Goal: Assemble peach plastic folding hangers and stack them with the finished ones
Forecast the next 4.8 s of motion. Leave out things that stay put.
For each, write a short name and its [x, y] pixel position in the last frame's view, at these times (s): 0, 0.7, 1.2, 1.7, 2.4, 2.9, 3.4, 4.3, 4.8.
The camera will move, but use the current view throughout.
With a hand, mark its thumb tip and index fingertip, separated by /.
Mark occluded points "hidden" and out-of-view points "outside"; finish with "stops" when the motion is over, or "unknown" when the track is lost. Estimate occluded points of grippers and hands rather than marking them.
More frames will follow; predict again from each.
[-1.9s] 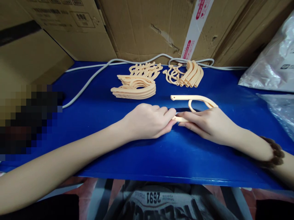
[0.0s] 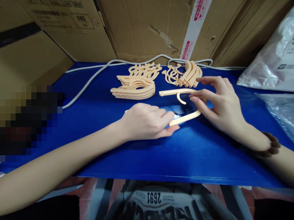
peach plastic folding hanger: [189, 111] [186, 115] [185, 115] [187, 116] [187, 114] [186, 115] [184, 115] [185, 119] [184, 118]
left hand: [177, 124]/[162, 121] [179, 140]/[165, 131] [177, 140]/[163, 133] [175, 137]/[163, 132] [170, 121]/[175, 120] [171, 121]/[171, 122] [171, 123]/[173, 123] stops
right hand: [194, 100]/[190, 98] [185, 108]/[181, 104] [184, 110]/[180, 105] [186, 107]/[186, 107] [189, 102]/[187, 103] [190, 103]/[185, 102] [188, 105]/[182, 102] [189, 106]/[182, 105] [189, 106]/[182, 105]

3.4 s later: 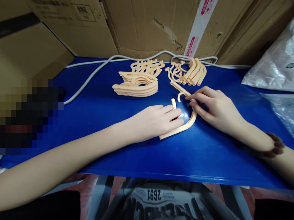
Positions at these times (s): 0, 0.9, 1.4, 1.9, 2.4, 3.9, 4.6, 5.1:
peach plastic folding hanger: [187, 114] [188, 118] [188, 117] [190, 119] [190, 121] stops
left hand: [174, 121]/[176, 122] [173, 122]/[175, 123] [175, 122]/[176, 123] [175, 126]/[181, 128] [175, 127]/[178, 126] [179, 131]/[175, 128] [179, 130]/[177, 126] [180, 129]/[179, 124]

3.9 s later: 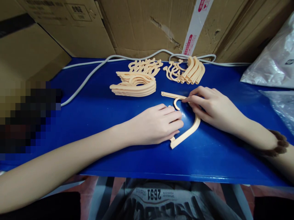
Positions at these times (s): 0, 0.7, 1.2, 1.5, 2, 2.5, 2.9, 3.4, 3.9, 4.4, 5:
peach plastic folding hanger: [188, 120] [188, 120] [187, 120] [187, 120] [187, 122] [191, 116] [193, 109] [192, 109] [187, 110] [184, 109] [187, 102]
left hand: [178, 130]/[174, 127] [178, 129]/[176, 125] [179, 129]/[178, 124] [179, 129]/[178, 124] [178, 128]/[177, 122] [181, 138]/[175, 124] [177, 126]/[180, 124] [175, 124]/[179, 123] [173, 117]/[175, 115] [176, 117]/[179, 102] [179, 114]/[177, 85]
right hand: [191, 105]/[184, 103] [191, 106]/[183, 104] [191, 106]/[183, 103] [191, 106]/[182, 103] [190, 108]/[186, 107] [195, 103]/[191, 91] [197, 98]/[195, 85] [195, 101]/[192, 89] [189, 105]/[186, 94] [189, 106]/[185, 95] [184, 118]/[180, 104]

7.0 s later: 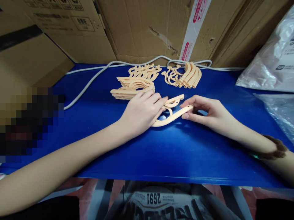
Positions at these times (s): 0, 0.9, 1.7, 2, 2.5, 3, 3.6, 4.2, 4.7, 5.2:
peach plastic folding hanger: [169, 112] [165, 119] [172, 117] [173, 117] [173, 118] [174, 117] [174, 116] stops
small peach hanger extension arm: hidden hidden hidden hidden [148, 68] [144, 65] [221, 113] [204, 113] [198, 127] [187, 112]
left hand: [164, 108]/[166, 99] [164, 109]/[166, 108] [178, 134]/[176, 125] [178, 133]/[175, 127] [178, 134]/[176, 127] [178, 133]/[176, 126] [177, 131]/[174, 126] [175, 128]/[173, 123] stops
right hand: [183, 116]/[181, 109] [182, 138]/[183, 133] [186, 85]/[181, 80] [160, 71]/[158, 65] [152, 71]/[150, 70] [152, 58]/[152, 61] [203, 84]/[200, 84] [193, 101]/[190, 93] [185, 112]/[185, 85] [190, 106]/[185, 97]

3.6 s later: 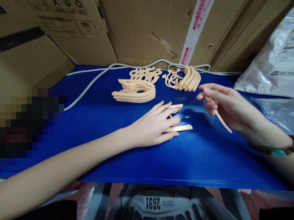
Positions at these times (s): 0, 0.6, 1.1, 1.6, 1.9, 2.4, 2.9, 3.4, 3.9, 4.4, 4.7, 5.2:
peach plastic folding hanger: [174, 119] [172, 117] [172, 117] [172, 117] [172, 117] [172, 117] [173, 118] [174, 115] [174, 111] stops
small peach hanger extension arm: [220, 117] [203, 116] [197, 130] [186, 115] [201, 115] [197, 112] [189, 109] [184, 109] [194, 109] [196, 111] [197, 110] [192, 111]
left hand: [176, 134]/[173, 128] [175, 131]/[172, 126] [175, 131]/[172, 125] [174, 131]/[173, 126] [174, 131]/[171, 126] [174, 131]/[172, 126] [173, 130]/[170, 127] [175, 127]/[171, 125] [175, 119]/[171, 122] [175, 119]/[176, 118] [175, 118]/[175, 118] [176, 121]/[176, 119]
right hand: [202, 89]/[199, 88] [193, 104]/[190, 97] [185, 115]/[185, 88] [189, 109]/[184, 100] [192, 101]/[186, 102] [192, 99]/[193, 105] [183, 112]/[181, 113] [186, 114]/[179, 113] [186, 114]/[180, 112] [188, 114]/[185, 115] [187, 112]/[188, 117] [184, 115]/[185, 118]

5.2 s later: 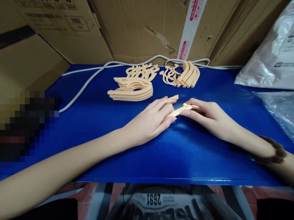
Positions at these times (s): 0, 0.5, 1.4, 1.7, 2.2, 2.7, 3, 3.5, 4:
small peach hanger extension arm: [192, 107] [191, 108] [188, 111] [189, 112] [188, 111] [188, 112] [188, 113] [187, 113] [185, 114]
right hand: [183, 112]/[184, 115] [181, 113]/[186, 116] [180, 116]/[188, 120] [180, 117]/[186, 121] [181, 116]/[189, 119] [181, 118]/[189, 120] [180, 117]/[189, 121] [180, 118]/[185, 120] [179, 121]/[184, 121]

